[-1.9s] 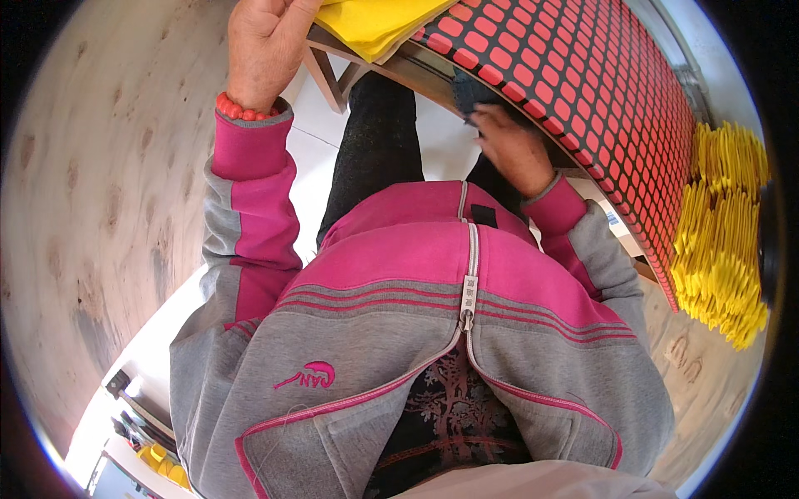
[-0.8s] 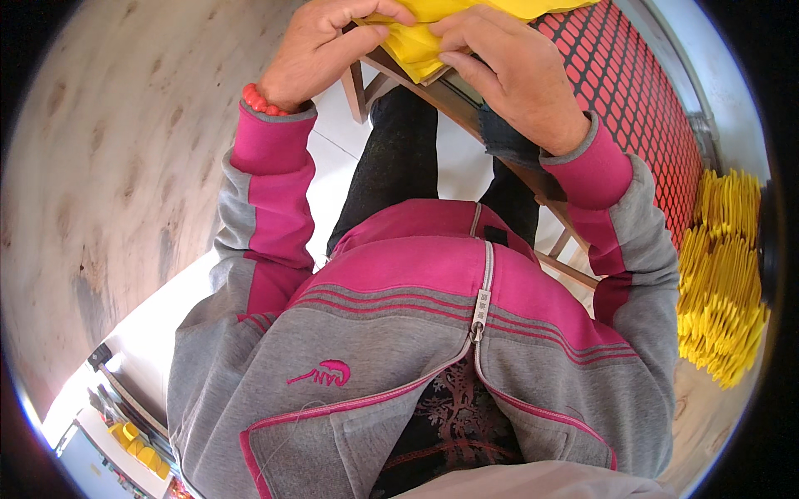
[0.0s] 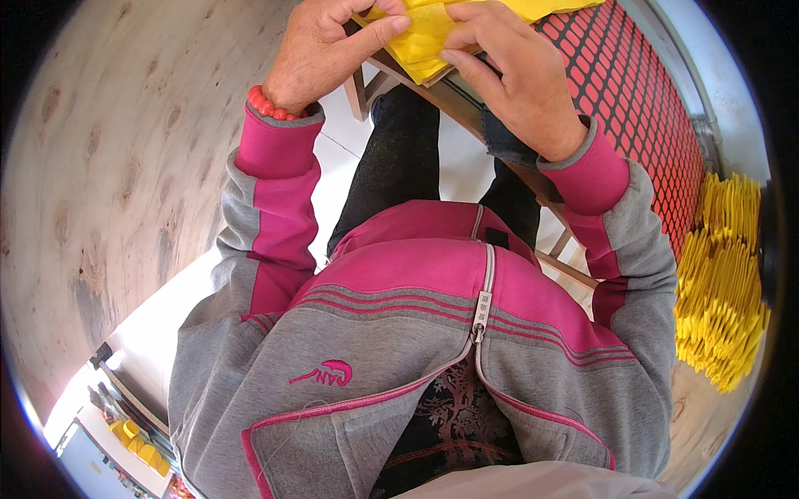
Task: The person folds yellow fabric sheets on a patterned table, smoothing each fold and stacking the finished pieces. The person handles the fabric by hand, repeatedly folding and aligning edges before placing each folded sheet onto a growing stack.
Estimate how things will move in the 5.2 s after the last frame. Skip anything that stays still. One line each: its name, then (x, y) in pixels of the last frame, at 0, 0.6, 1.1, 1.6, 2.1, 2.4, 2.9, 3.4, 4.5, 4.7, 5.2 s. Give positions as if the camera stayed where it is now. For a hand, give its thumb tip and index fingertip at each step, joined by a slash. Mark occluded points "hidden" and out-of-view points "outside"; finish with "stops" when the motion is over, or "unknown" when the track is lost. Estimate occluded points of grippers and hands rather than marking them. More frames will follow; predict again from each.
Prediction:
yellow fabric sheets: (431, 15) (427, 17) (429, 18) (428, 18) (420, 17) (430, 28) (429, 42) (457, 22) (431, 19) stops
left hand: (402, 26)/(392, 28) (400, 26)/(393, 23) (401, 26)/(393, 27) (402, 25)/(394, 27) (391, 47)/(393, 23) (402, 32)/(400, 28) (387, 1)/outside (377, 14)/(399, 14) (400, 26)/(393, 27) unknown
right hand: (455, 55)/(459, 41) (457, 54)/(462, 39) (455, 55)/(460, 43) (452, 57)/(458, 43) (452, 54)/(458, 43) (458, 48)/(464, 33) (513, 156)/(516, 144) (479, 198)/(485, 176) (458, 57)/(465, 40) (458, 57)/(459, 40) (457, 56)/(467, 43)

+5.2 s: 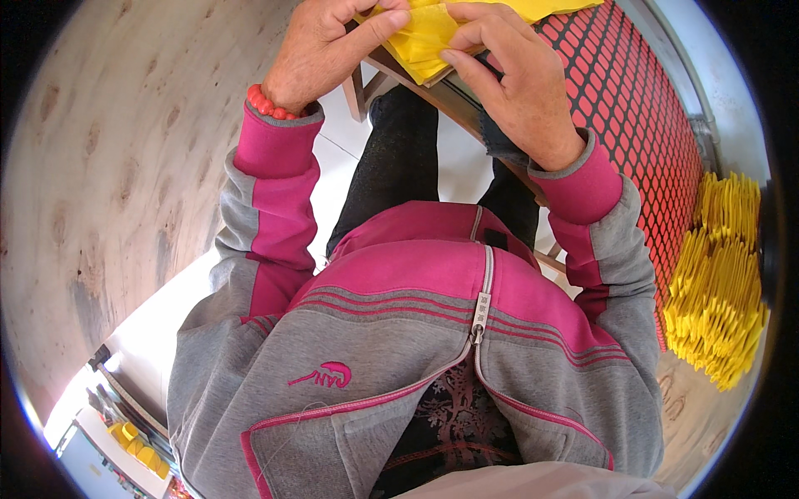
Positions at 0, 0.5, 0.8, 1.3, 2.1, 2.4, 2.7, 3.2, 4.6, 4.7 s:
yellow fabric sheets: (431, 15) (429, 9) (429, 9) outside outside outside outside (635, 127) (615, 137) (618, 138)
left hand: (396, 23)/(395, 26) (388, 41)/(395, 21) (396, 37)/(397, 21) (414, 25)/outside outside outside outside (649, 260)/(644, 241) (629, 124)/(638, 89) (630, 125)/(638, 89)
right hand: (458, 56)/(469, 43) (457, 54)/(465, 30) (458, 55)/(467, 36) (554, 43)/(564, 32) (564, 33)/(535, 35) outside outside (671, 149)/(660, 137) (676, 122)/(673, 124) (674, 125)/(670, 127)

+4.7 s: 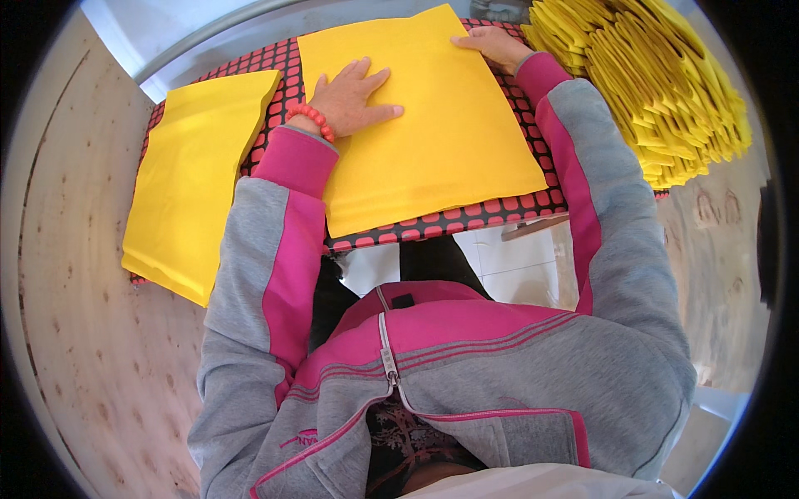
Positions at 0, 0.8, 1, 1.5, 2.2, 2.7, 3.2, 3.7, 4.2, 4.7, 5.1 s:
yellow fabric sheets: (418, 122) (424, 123) (425, 122) (426, 115) (430, 111) (436, 113) (439, 116) (438, 115) (442, 117) (440, 110) (437, 111)
left hand: (398, 113)/(382, 72) (401, 125)/(391, 87) (402, 128)/(391, 90) (406, 131)/(394, 89) (405, 133)/(393, 90) (404, 133)/(394, 88) (411, 142)/(400, 95) (407, 140)/(397, 93) (405, 135)/(393, 94) (401, 131)/(387, 93) (400, 127)/(388, 94)
right hand: (447, 42)/(452, 45) (461, 59)/(460, 56) (465, 61)/(460, 50) (476, 71)/(475, 69) (511, 91)/(513, 91) (530, 100)/(530, 111) (517, 105)/(520, 99) (504, 72)/(508, 74) (532, 58)/(527, 79) (504, 45)/(505, 63) (478, 37)/(484, 48)

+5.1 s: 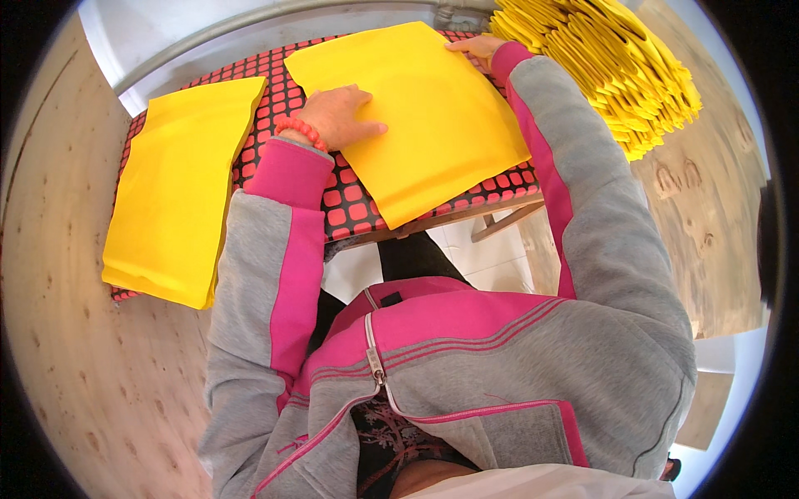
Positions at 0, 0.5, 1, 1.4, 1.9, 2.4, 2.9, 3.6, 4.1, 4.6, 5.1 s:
yellow fabric sheets: (409, 115) (411, 114) (418, 115) (422, 119) (421, 117) (415, 105) (392, 113) (415, 133) (424, 156) (413, 158) (409, 140)
left hand: (381, 127)/(366, 100) (380, 126)/(364, 100) (378, 123)/(363, 97) (376, 120)/(357, 95) (373, 118)/(355, 94) (367, 112)/(352, 81) (393, 167)/(367, 112) (441, 164)/(432, 171) (381, 204)/(382, 204) (315, 233)/(336, 206) (288, 187)/(288, 172)
right hand: (443, 46)/(448, 56) (444, 38)/(452, 49) (472, 72)/(474, 83) (471, 67)/(477, 73) (465, 61)/(469, 72) (456, 62)/(460, 68) (456, 91)/(450, 86) (469, 129)/(458, 125) (463, 229)/(469, 197) (524, 185)/(511, 169) (524, 145)/(509, 131)

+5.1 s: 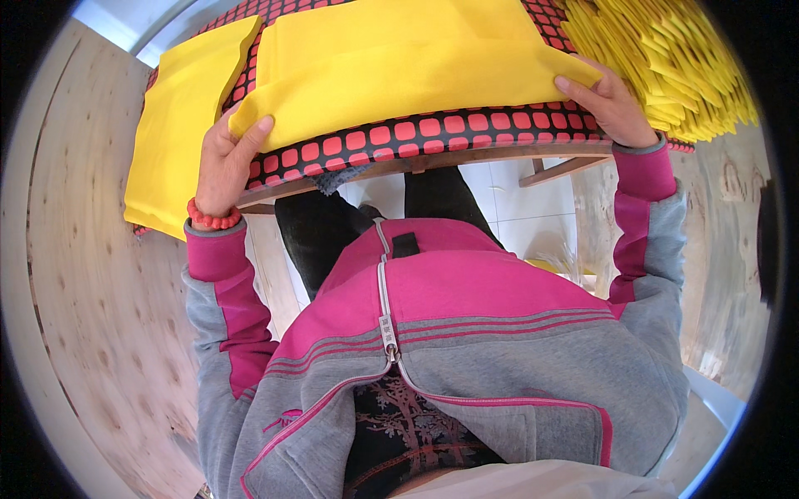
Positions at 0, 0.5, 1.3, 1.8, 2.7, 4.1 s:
left hand: (267, 122)/(275, 107) (269, 96)/(265, 95) (265, 104)/(247, 85) (263, 113)/(246, 91) (438, 125)/(418, 64) (323, 132)/(294, 84)
right hand: (559, 81)/(543, 63) (540, 52)/(540, 46) (534, 65)/(542, 40) (538, 67)/(543, 42) (543, 69)/(551, 47) (502, 106)/(531, 64)

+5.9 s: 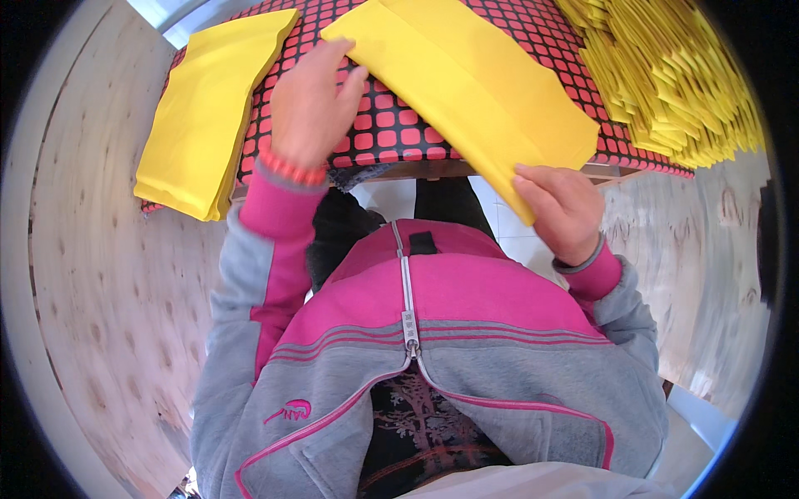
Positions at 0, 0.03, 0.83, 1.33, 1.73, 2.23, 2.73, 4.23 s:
yellow fabric sheets: (468, 90) (465, 91) (423, 142) (429, 97) (427, 104) (428, 92) (427, 84) (408, 81)
left hand: (359, 73)/(360, 59) (364, 89)/(364, 79) (346, 202)/(368, 174) (337, 57)/(353, 38) (373, 137)/(368, 100) (329, 159)/(343, 128) (305, 136)/(311, 121) (288, 106)/(281, 105)
right hand: (534, 190)/(524, 171) (524, 193)/(516, 175) (510, 141)/(501, 107) (407, 161)/(405, 148) (407, 158)/(401, 141) (458, 140)/(442, 124) (559, 103)/(548, 91) (542, 59)/(541, 50)

